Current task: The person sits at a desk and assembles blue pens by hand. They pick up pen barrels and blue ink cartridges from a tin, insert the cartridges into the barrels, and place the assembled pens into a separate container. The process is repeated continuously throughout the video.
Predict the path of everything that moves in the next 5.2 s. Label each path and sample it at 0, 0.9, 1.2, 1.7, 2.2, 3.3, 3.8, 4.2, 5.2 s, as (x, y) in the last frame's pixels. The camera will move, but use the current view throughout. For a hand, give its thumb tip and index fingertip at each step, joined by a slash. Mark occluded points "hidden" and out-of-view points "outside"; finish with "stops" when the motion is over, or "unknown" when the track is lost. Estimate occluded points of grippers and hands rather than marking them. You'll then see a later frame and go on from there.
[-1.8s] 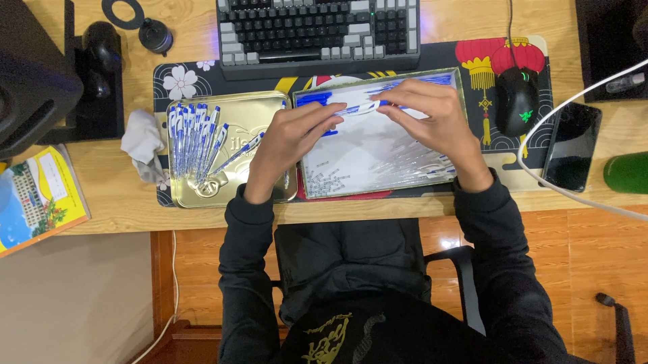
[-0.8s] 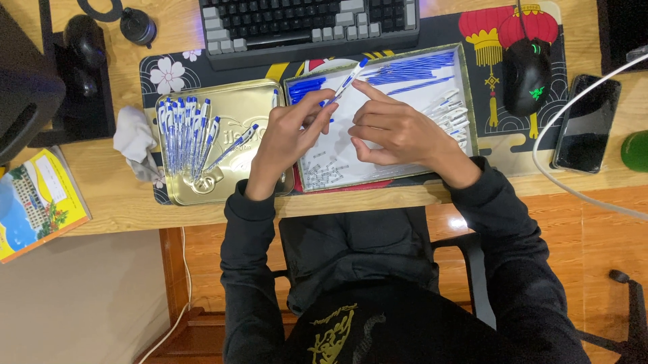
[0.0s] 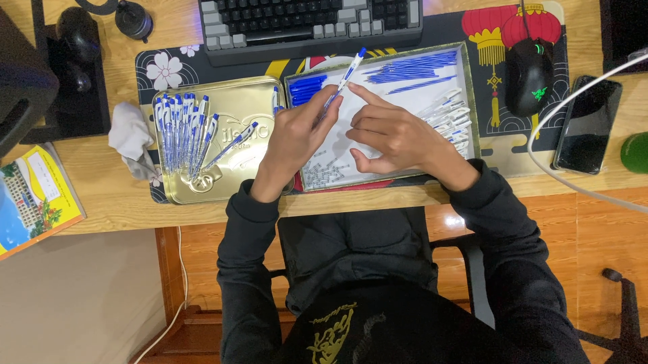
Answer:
clear pen barrel with white clip: (338, 89) (338, 94) (341, 97) (322, 101) (295, 95) (272, 91) (283, 88) (293, 92) (308, 123)
blue pen plunger: (362, 53) (357, 58) (366, 63) (360, 98) (364, 81) (373, 24) (307, 103) hidden hidden
left hand: (339, 104)/(341, 94) (343, 109)/(340, 97) (343, 109)/(338, 98) (318, 106)/(327, 98) (298, 99)/(304, 99) (274, 94)/(281, 89) (286, 92)/(290, 87) (291, 98)/(296, 89) (305, 123)/(306, 117)
right hand: (345, 150)/(349, 141) (342, 148)/(354, 143) (348, 134)/(357, 137) (372, 101)/(357, 94) (381, 82)/(374, 82) (397, 12)/(389, 15) (309, 109)/(303, 102) (313, 118)/(301, 90) (351, 158)/(340, 145)

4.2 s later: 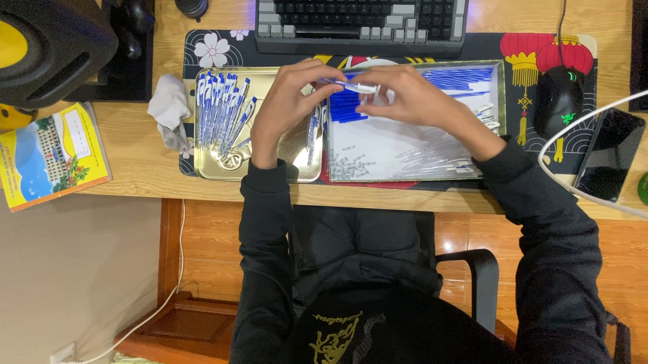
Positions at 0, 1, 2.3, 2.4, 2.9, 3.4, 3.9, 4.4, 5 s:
clear pen barrel with white clip: (342, 85) (351, 116) (322, 114) (319, 113) (322, 117) (337, 109) (346, 106) (357, 115) (449, 153)
thin blue ink cartridge: hidden hidden (371, 145) (372, 146) (413, 104) (433, 104) (457, 104) stops
left hand: (341, 89)/(347, 82) (352, 114)/(353, 109) (316, 88)/(312, 93) (315, 88)/(309, 94) (320, 89)/(315, 95) (327, 91)/(326, 91) (330, 92)/(333, 90) (340, 106)/(347, 101) (343, 103)/(358, 103)
right hand: (356, 113)/(348, 85) (384, 156)/(375, 143) (388, 157)/(378, 149) (389, 159)/(379, 151) (426, 119)/(423, 111) (409, 116)/(414, 111) (364, 174)/(352, 172) (380, 151)/(386, 123) (457, 159)/(444, 147)

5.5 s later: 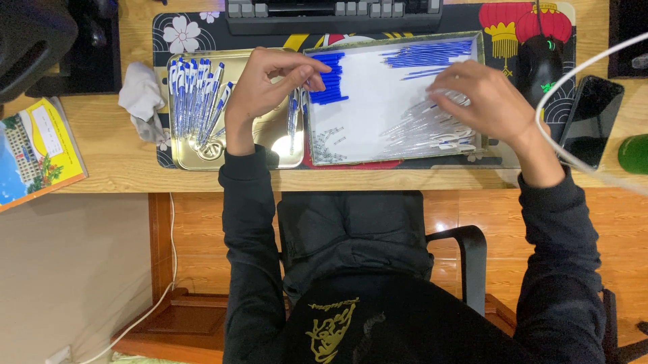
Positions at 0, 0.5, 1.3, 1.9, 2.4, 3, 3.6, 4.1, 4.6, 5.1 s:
clear pen barrel with white clip: hidden hidden (255, 122) (329, 106) (326, 71) (334, 74) (339, 74) (336, 81) (333, 80) (301, 67)
blue pen plunger: hidden hidden (279, 101) (364, 92) (366, 41) (373, 43) (368, 42) (370, 53) (372, 64) (380, 30)
left hand: (314, 70)/(328, 73) (314, 69)/(328, 70) (273, 117)/(270, 105) (344, 100)/(353, 86) (320, 85)/(320, 66) (327, 89)/(331, 73) (330, 93)/(337, 75) (326, 98)/(327, 79) (317, 94)/(321, 82) (278, 81)/(293, 74)
right hand: (432, 100)/(428, 93) (430, 76)/(430, 77) (376, 69)/(378, 69) (363, 93)/(363, 81) (387, 50)/(386, 54) (343, 115)/(336, 108) (344, 112)/(346, 112) (366, 72)/(363, 60) (387, 57)/(379, 54) (396, 35)/(398, 32)

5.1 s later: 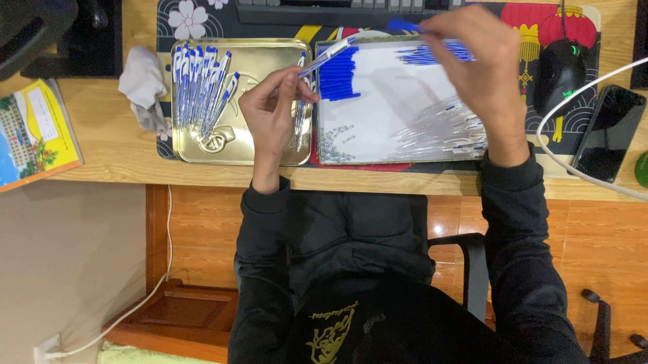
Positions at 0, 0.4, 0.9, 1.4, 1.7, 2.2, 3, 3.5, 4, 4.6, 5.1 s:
clear pen barrel with white clip: (319, 62) (315, 64) (326, 75) (330, 108) (337, 112) (322, 102) (305, 102) (306, 105) stops
blue pen plunger: (404, 26) (345, 67) hidden hidden hidden hidden hidden hidden hidden hidden hidden
thin blue ink cartridge: hidden hidden hidden hidden hidden (359, 123) (369, 139) (369, 141) (392, 101) (445, 68) (450, 66)
left hand: (292, 75)/(308, 69) (295, 78)/(306, 69) (315, 87)/(321, 71) (334, 116)/(334, 87) (334, 112)/(334, 99) (306, 88)/(308, 78) (294, 89)/(298, 75) (296, 89)/(301, 77) stops
right hand: (421, 32)/(424, 29) (357, 75)/(356, 72) (358, 66)/(328, 51) (369, 125)/(351, 121) (360, 141)/(350, 137) (367, 140)/(360, 141) (381, 138)/(372, 137) (385, 137)/(378, 135) (415, 106)/(409, 98) (459, 76)/(462, 71) (469, 62)/(472, 51)

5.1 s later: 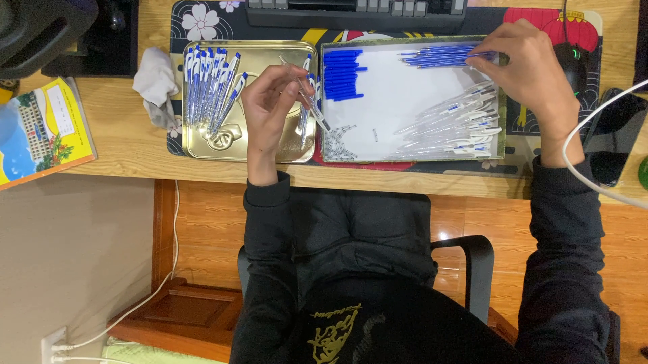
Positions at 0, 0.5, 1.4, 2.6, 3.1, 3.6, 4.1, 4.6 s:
clear pen barrel with white clip: (310, 103) (311, 104) (310, 104) (406, 115) (444, 140) (444, 146) hidden hidden
left hand: (298, 84)/(305, 76) (299, 86)/(306, 78) (299, 87)/(305, 78) (336, 106)/(343, 99) (333, 103)/(343, 99) (324, 93)/(333, 92) (306, 89)/(315, 96) (279, 100)/(289, 101)
right hand: (469, 63)/(472, 53) (414, 122)/(407, 110) (381, 128)/(380, 125) (428, 121)/(420, 112) (470, 137)/(466, 132) (492, 134)/(475, 132) (519, 126)/(547, 86) (514, 123)/(549, 78)

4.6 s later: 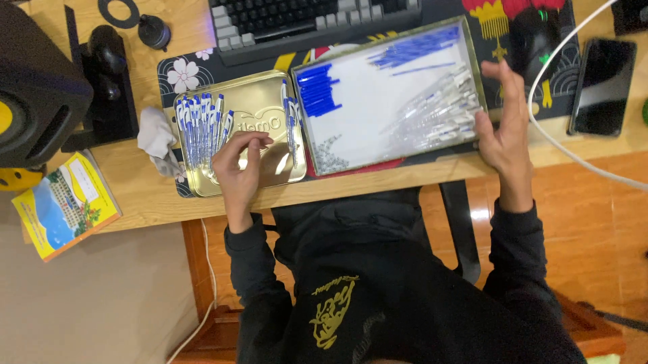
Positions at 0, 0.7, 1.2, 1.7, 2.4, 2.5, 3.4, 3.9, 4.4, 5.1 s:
left hand: (259, 139)/(269, 137) (235, 144)/(247, 139) (241, 135)/(247, 129) (242, 140)/(250, 134) (280, 239)/(272, 222) (288, 249)/(271, 228) (291, 216)/(281, 200) (295, 221)/(288, 205) (321, 187)/(314, 169) (331, 214)/(337, 209)
right hand: (482, 111)/(503, 62) (486, 104)/(520, 54) (495, 112)/(540, 62) (494, 119)/(541, 79) (449, 208)/(487, 179) (447, 209)/(469, 192) (457, 209)/(475, 209) (452, 188)/(467, 193) (455, 187)/(469, 189) (391, 175)/(392, 160)

